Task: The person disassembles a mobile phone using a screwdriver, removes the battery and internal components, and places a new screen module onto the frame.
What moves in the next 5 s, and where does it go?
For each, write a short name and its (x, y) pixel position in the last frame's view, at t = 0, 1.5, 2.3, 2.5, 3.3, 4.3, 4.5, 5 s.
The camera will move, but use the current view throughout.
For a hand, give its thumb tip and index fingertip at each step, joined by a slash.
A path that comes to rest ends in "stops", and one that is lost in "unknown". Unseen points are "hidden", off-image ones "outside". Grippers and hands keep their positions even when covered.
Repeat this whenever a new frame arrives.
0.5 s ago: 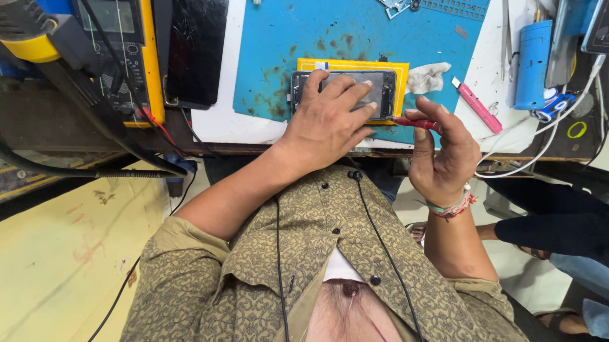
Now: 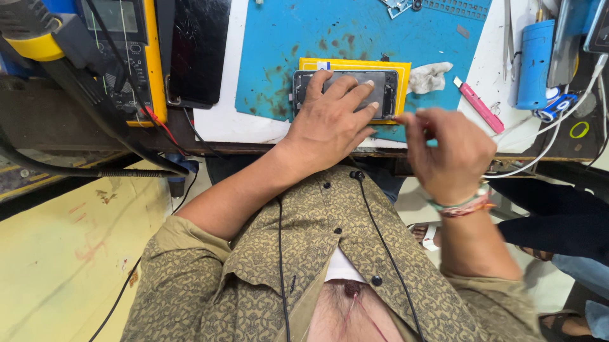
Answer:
red precision screwdriver: (419, 123) (418, 120) (325, 53) (321, 55) (360, 89) (339, 105) (337, 106) (319, 107)
left hand: (370, 134)/(373, 106) (364, 143)/(377, 105) (308, 114)/(300, 95) (291, 103)/(279, 81) (323, 96)/(318, 88) (334, 126)/(308, 50) (334, 126)/(308, 50) (329, 123)/(310, 54)
right hand: (405, 118)/(420, 113) (407, 125)/(435, 127) (323, 56)/(331, 28) (319, 59)/(327, 36) (361, 92)/(385, 68) (341, 105)/(342, 77) (337, 107)/(337, 80) (322, 123)/(330, 114)

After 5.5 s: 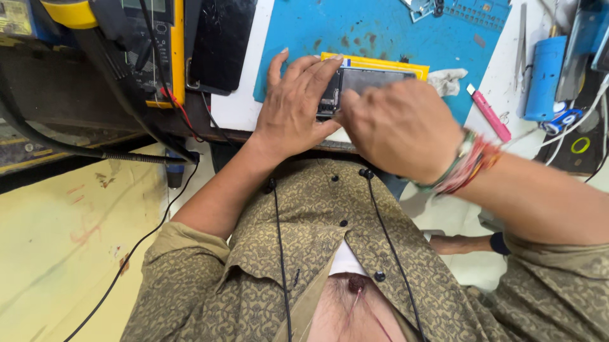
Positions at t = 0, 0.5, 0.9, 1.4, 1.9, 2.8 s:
red precision screwdriver: (338, 105) (337, 107) (337, 104) (368, 122) (424, 124) (577, 38)
black phone screen stacked with light blue back cover: (223, 38) (223, 38) (223, 38) (221, 30) (187, 7) (519, 34)
left hand: (346, 121)/(336, 56) (340, 117)/(336, 57) (338, 119)/(331, 56) (203, 87)/(225, 40) (175, 25)/(172, 0) (332, 99)/(338, 81)
right hand: (345, 119)/(371, 123) (354, 115)/(362, 116) (342, 107)/(370, 117) (373, 116)/(383, 115) (437, 121)/(435, 116) (547, 25)/(546, 29)

